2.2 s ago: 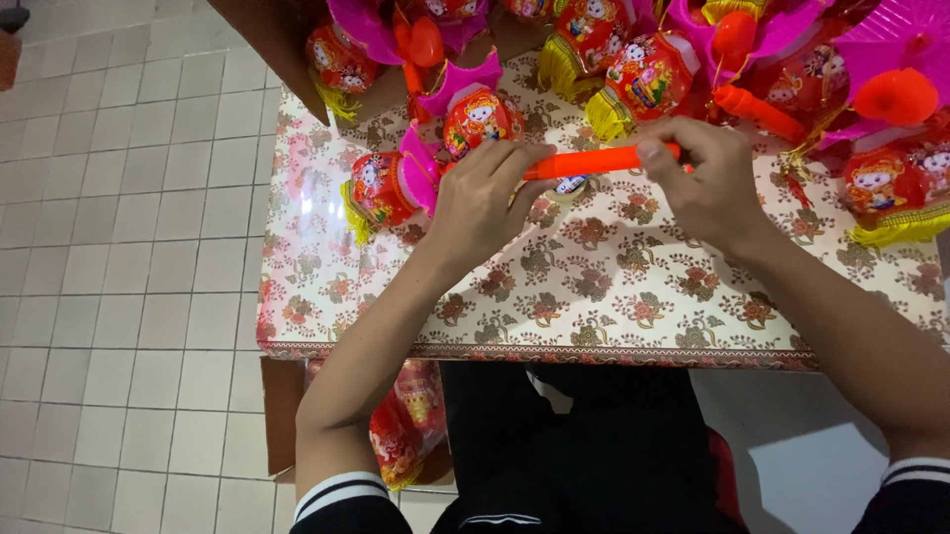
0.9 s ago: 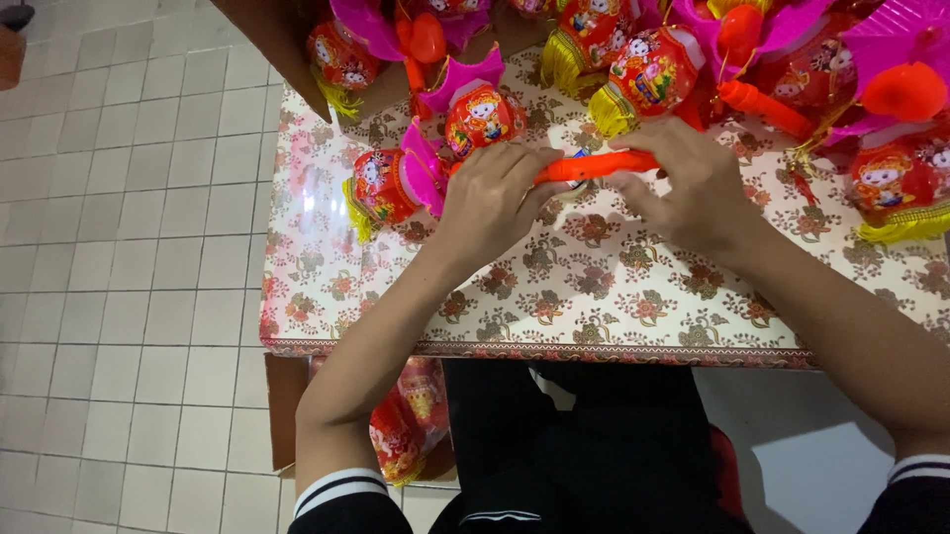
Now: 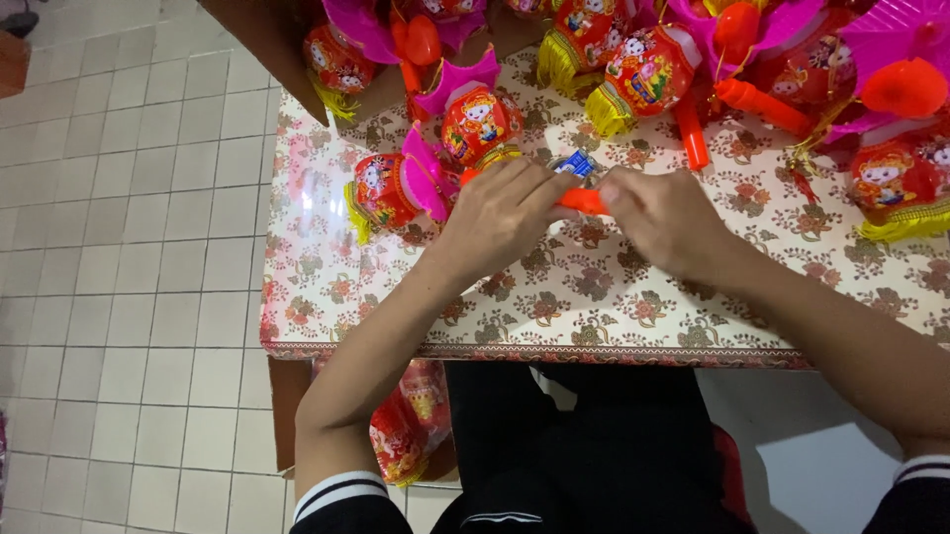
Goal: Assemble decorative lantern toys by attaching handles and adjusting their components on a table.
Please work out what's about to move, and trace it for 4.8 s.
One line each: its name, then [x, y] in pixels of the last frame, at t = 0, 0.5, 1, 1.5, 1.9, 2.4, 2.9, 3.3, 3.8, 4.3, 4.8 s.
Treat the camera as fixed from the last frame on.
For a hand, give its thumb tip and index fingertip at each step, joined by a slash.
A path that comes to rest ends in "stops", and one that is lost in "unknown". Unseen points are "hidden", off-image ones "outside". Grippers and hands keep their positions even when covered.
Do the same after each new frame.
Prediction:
red toy lantern with pink roof and yellow tassel: [393, 188] [399, 197] [482, 234] [549, 192] [533, 156] [554, 172] [561, 174] [549, 164] [526, 155] [523, 159] [522, 165]
orange-red plastic handle stick: [594, 202] [603, 202] [644, 171] [677, 144] [634, 140] [648, 159] [664, 181] [660, 175] [632, 193] [624, 188] [618, 202]
left hand: [573, 213]/[570, 182] [575, 209]/[570, 172] [480, 203]/[454, 188] [540, 241]/[551, 178] [513, 215]/[517, 124] [569, 250]/[521, 147] [578, 235]/[534, 154] [575, 218]/[516, 147] [561, 197]/[484, 134] [559, 195]/[481, 134] [552, 210]/[476, 144]
right hand: [609, 190]/[599, 218] [611, 190]/[609, 234] [656, 153]/[634, 202] [713, 148]/[642, 161] [642, 146]/[631, 115] [670, 157]/[695, 91] [633, 181]/[636, 195] [640, 179]/[641, 179] [644, 213]/[650, 201] [601, 285]/[600, 273] [556, 286]/[558, 288]

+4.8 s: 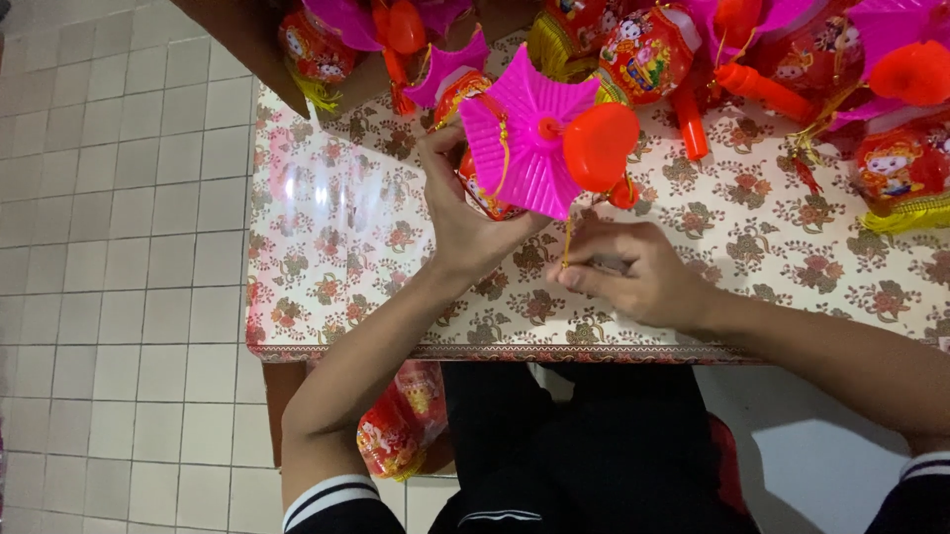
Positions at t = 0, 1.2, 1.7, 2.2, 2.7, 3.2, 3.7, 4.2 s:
red toy lantern with pink roof and yellow tassel: [520, 154] [529, 163] [555, 177] [544, 168] [539, 185] [505, 210] [508, 225] [469, 237]
orange-red plastic handle stick: [620, 193] [587, 251] [565, 262] [556, 263] [519, 281] [446, 288] [462, 298] [407, 277]
left hand: [551, 202]/[470, 134] [518, 220]/[497, 143] [559, 229]/[542, 140] [512, 217]/[516, 152] [515, 223]/[540, 166] [528, 209]/[560, 165] [519, 218]/[559, 186] [516, 212]/[560, 195]
right hand: [556, 282]/[558, 283] [621, 246]/[632, 209] [586, 238]/[614, 237] [573, 246]/[589, 251] [592, 234]/[613, 230] [575, 283]/[592, 271] [596, 242]/[621, 254] [586, 262]/[603, 262]

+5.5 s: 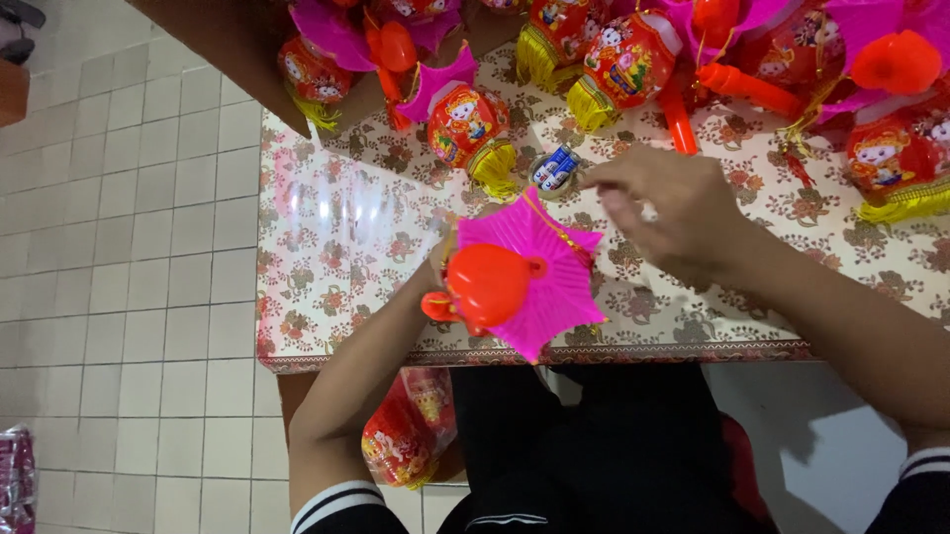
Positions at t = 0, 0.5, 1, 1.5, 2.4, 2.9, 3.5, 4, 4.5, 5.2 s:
red toy lantern with pink roof and yellow tassel: [517, 279] [530, 303] [466, 254] [480, 235] [510, 162] [525, 161] [509, 157] [508, 157] [530, 167] [541, 159]
orange-red plastic handle stick: [439, 307] [469, 329] [388, 264] [415, 280] [476, 253] [506, 264] [490, 263] [519, 240] [534, 249] [563, 241]
left hand: [510, 241]/[553, 254] [519, 256]/[549, 286] [503, 254]/[523, 282] [499, 231]/[522, 255] [478, 201]/[499, 213] [474, 191]/[493, 198] [467, 210]/[481, 143] [485, 202]/[492, 135] [489, 229]/[491, 153] [498, 225]/[516, 188]
right hand: [605, 191]/[594, 195] [630, 207]/[622, 204] [581, 220]/[573, 221] [562, 236]/[574, 239] [566, 241]/[569, 265] [586, 209]/[558, 223] [574, 233]/[540, 218] [567, 240]/[553, 249] [574, 234]/[553, 236] [574, 236]/[563, 239]

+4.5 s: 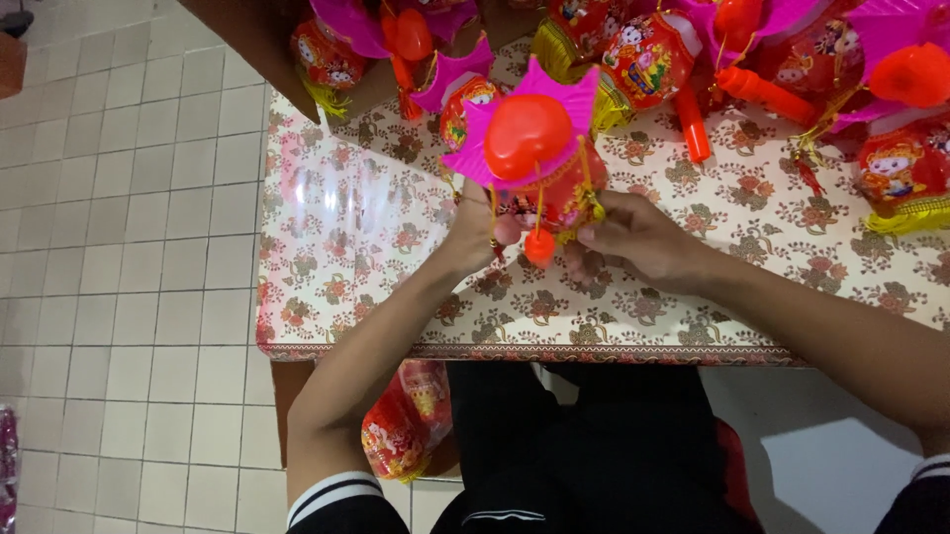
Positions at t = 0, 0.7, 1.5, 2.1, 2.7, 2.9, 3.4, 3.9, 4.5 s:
red toy lantern with pink roof and yellow tassel: [540, 163] [550, 156] [535, 149] [519, 139] [521, 139] [521, 141] [537, 150] [554, 172] [508, 130]
orange-red plastic handle stick: [540, 246] [569, 240] [565, 230] [545, 224] [548, 221] [556, 222] [569, 232] [582, 252] [531, 224]
left hand: [497, 224]/[501, 148] [504, 221]/[524, 185] [530, 200]/[531, 143] [481, 195]/[509, 125] [494, 195]/[511, 120] [498, 199]/[513, 121] [513, 209]/[519, 128] [535, 183]/[531, 123] [475, 188]/[492, 111]
right hand: [583, 233]/[561, 234] [582, 235]/[571, 238] [583, 225]/[579, 207] [574, 227]/[559, 209] [558, 237]/[579, 261] [555, 234]/[581, 241] [563, 247]/[577, 251] [563, 240]/[580, 247] [560, 247]/[579, 259]

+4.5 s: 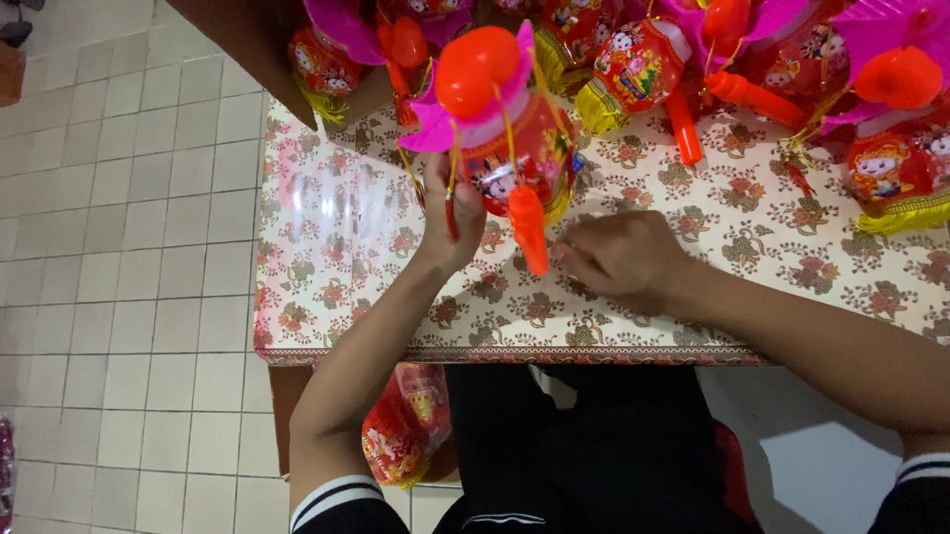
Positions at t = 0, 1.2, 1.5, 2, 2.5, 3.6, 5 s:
red toy lantern with pink roof and yellow tassel: [505, 136] [526, 149] [533, 152] [528, 143] [529, 147] [539, 149] [557, 197]
orange-red plastic handle stick: [528, 228] [598, 171] [604, 179] [650, 162] [654, 166] [642, 165] [666, 216]
left hand: [472, 193]/[489, 117] [527, 209]/[488, 126] [524, 199]/[488, 110] [489, 170]/[480, 109] [507, 168]/[498, 112] [520, 188]/[498, 92] [555, 256]/[566, 171]
right hand: [557, 252]/[577, 263] [605, 191]/[638, 151] [593, 197]/[586, 178] [677, 160]/[636, 159] [668, 175]/[643, 155] [604, 187]/[602, 188] [715, 121]/[594, 107]

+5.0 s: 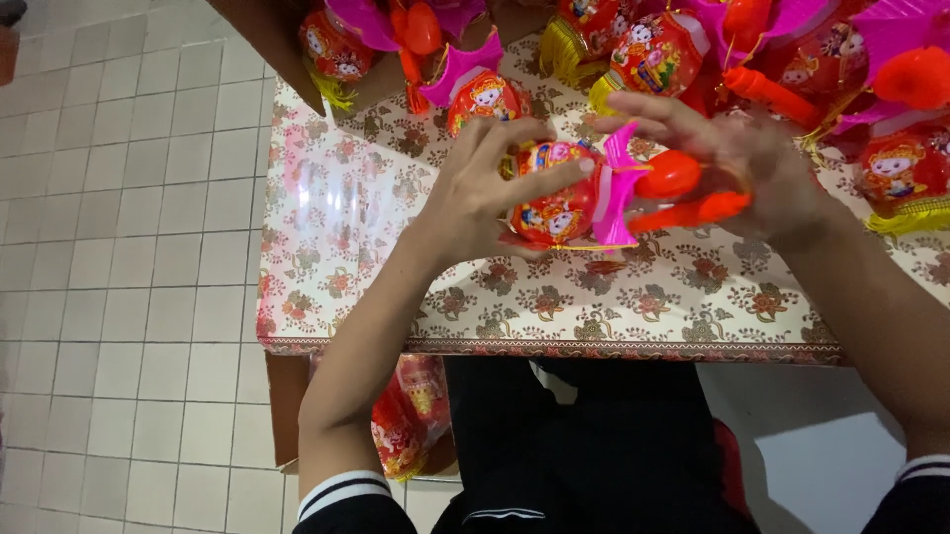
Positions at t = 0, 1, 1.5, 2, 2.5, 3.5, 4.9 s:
red toy lantern with pink roof and yellow tassel: [567, 193] [578, 198] [569, 193] [573, 192] [558, 199] [565, 177] [583, 163]
orange-red plastic handle stick: [689, 212] [571, 274] stops
left hand: [561, 252]/[578, 167] [582, 264]/[581, 177] [560, 251]/[576, 141] [561, 230]/[567, 144] [545, 172]/[555, 149] [560, 218]/[539, 139] [575, 232]/[552, 96]
right hand: [736, 119]/[608, 103] [610, 257]/[608, 153] [602, 252]/[599, 141] [607, 249]/[608, 140] [593, 243]/[592, 178] [588, 228]/[606, 150] [606, 236]/[638, 119]

